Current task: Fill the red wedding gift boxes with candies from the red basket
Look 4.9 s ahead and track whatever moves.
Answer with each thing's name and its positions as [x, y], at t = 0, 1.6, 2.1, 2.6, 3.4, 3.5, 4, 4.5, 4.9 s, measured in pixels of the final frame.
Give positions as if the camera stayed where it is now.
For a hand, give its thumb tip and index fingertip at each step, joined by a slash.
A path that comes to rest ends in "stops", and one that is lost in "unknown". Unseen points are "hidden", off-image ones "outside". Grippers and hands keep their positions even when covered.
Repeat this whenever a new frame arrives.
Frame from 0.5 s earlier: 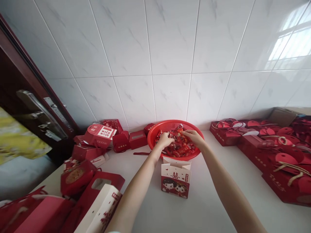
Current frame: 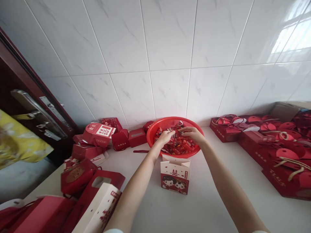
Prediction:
handful of small red wrapped candies: [184, 134] [187, 134] [191, 132] [190, 131] [188, 131] [188, 130] [192, 130] stops
left hand: [177, 130]/[176, 135] [185, 127]/[186, 119] [164, 139]/[163, 135] unknown
right hand: [180, 134]/[180, 131] [183, 130]/[183, 128] [186, 125]/[188, 125] [187, 129]/[187, 125] [185, 127]/[187, 125] [185, 128]/[187, 126] [188, 126]/[191, 125] stops

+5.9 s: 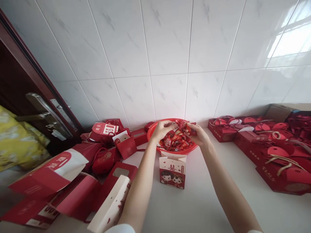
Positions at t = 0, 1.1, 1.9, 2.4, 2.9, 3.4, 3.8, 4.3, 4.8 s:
red and cream gift box with cartoon couple: [173, 171] [178, 168] [179, 169] [178, 168] [178, 169] [179, 168] [178, 163] [180, 158] [181, 158]
handful of small red wrapped candies: [190, 130] [185, 145] [185, 143] hidden hidden hidden hidden hidden hidden
left hand: [179, 125]/[178, 126] [173, 160]/[178, 151] [172, 164]/[179, 151] [172, 163]/[179, 151] [172, 164]/[179, 150] [172, 162]/[180, 152] [173, 146]/[178, 142] [175, 143]/[176, 135] [173, 145]/[177, 143]
right hand: [186, 124]/[189, 125] [180, 144]/[183, 142] [175, 144]/[177, 144] [175, 146]/[179, 145] [176, 158]/[174, 158] [183, 150]/[181, 143] [183, 149]/[181, 143] [187, 138]/[191, 139] [185, 140]/[188, 144]

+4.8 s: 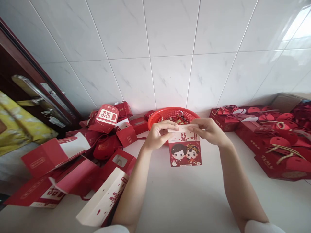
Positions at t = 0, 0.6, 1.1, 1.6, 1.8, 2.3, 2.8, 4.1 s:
red and cream gift box with cartoon couple: [185, 146] [187, 139] [244, 126] [241, 131] stops
red and cream gift box with cartoon couple: [108, 199] [108, 199] [108, 199] [108, 199] [108, 199] [111, 200] hidden [164, 162]
left hand: [175, 133]/[179, 131] [178, 124]/[172, 135] [190, 138]/[193, 138] [207, 169]/[212, 168] [207, 170]/[213, 169] [223, 200]/[228, 198] [196, 160]/[204, 158] [169, 145]/[167, 150]
right hand: [188, 127]/[191, 133] [196, 125]/[201, 131] [255, 115]/[255, 119] [243, 125]/[254, 127] [246, 119]/[252, 117] [121, 194]/[115, 173] unknown

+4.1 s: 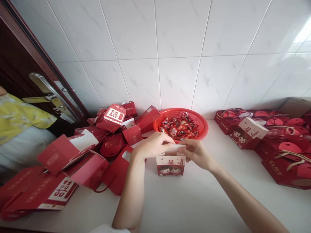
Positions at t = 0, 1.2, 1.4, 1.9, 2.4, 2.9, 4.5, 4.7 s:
handful of small red wrapped candies: hidden hidden [182, 131] [188, 124] [190, 122] [197, 122] [202, 120] [201, 120]
left hand: [176, 144]/[173, 150] [177, 133]/[176, 137] [177, 139]/[176, 140] [178, 144]/[181, 140] [184, 137]/[186, 134] [186, 124]/[183, 122] [167, 124]/[168, 123] [165, 130]/[166, 127]
right hand: [177, 147]/[176, 148] [185, 142]/[180, 131] [187, 139]/[181, 135] [184, 122]/[185, 121] [188, 119]/[188, 118] [193, 114]/[195, 116] [200, 113]/[202, 114] [199, 112]/[202, 114]

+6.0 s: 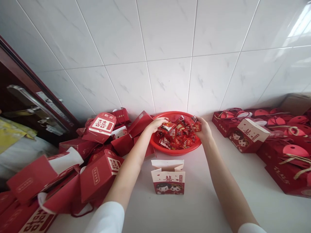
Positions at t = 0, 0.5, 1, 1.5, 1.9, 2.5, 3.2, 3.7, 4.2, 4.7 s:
handful of small red wrapped candies: [196, 126] [196, 125] [196, 125] [194, 126] [192, 126] [174, 138] [177, 149] [173, 155] [178, 153] [177, 155]
large red snack packet with gold print: [167, 127] [167, 128] [166, 128] [165, 127] [166, 128] [156, 138] [138, 176] [141, 178] [143, 184] [142, 184]
left hand: [168, 123]/[170, 120] [168, 125]/[170, 117] [165, 127]/[170, 118] [166, 122]/[166, 118] [164, 120]/[163, 116] [159, 136]/[159, 124] [159, 161]/[160, 156] [164, 167]/[166, 163] [167, 178]/[170, 164] [166, 180]/[170, 165]
right hand: [193, 116]/[196, 118] [193, 116]/[196, 118] [192, 116]/[196, 118] [191, 117]/[191, 117] [187, 118]/[189, 120] [168, 138]/[169, 138] [171, 159]/[170, 150] [166, 163]/[163, 162] [171, 161]/[168, 162] [166, 162]/[164, 164]

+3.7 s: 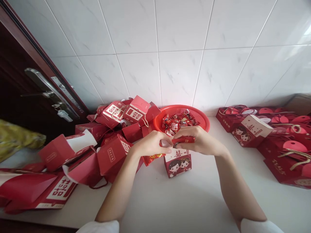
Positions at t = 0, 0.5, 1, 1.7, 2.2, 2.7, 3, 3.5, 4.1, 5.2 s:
red and cream gift box with cartoon couple: [177, 162] [180, 162] [180, 162] [180, 162] [180, 161] [179, 160] [179, 160] [179, 157] [178, 157] [179, 155]
large red snack packet with gold print: [152, 158] [153, 163] [153, 163] [153, 164] [154, 162] [173, 136] [177, 126] [183, 130] [176, 142] hidden
left hand: [172, 151]/[174, 148] [175, 160]/[177, 149] [174, 161]/[177, 149] [175, 161]/[179, 149] [175, 158]/[179, 147] [163, 129]/[171, 117] [171, 127]/[169, 115] [179, 150]/[178, 143] [176, 153]/[179, 139] [177, 153]/[180, 143]
right hand: [176, 145]/[173, 144] [181, 144]/[178, 144] [177, 144]/[174, 146] [181, 141]/[179, 141] [180, 135]/[178, 138] [169, 141]/[174, 137] [180, 125]/[183, 126] [184, 130]/[190, 127] [177, 141]/[180, 138] [185, 135]/[181, 134]

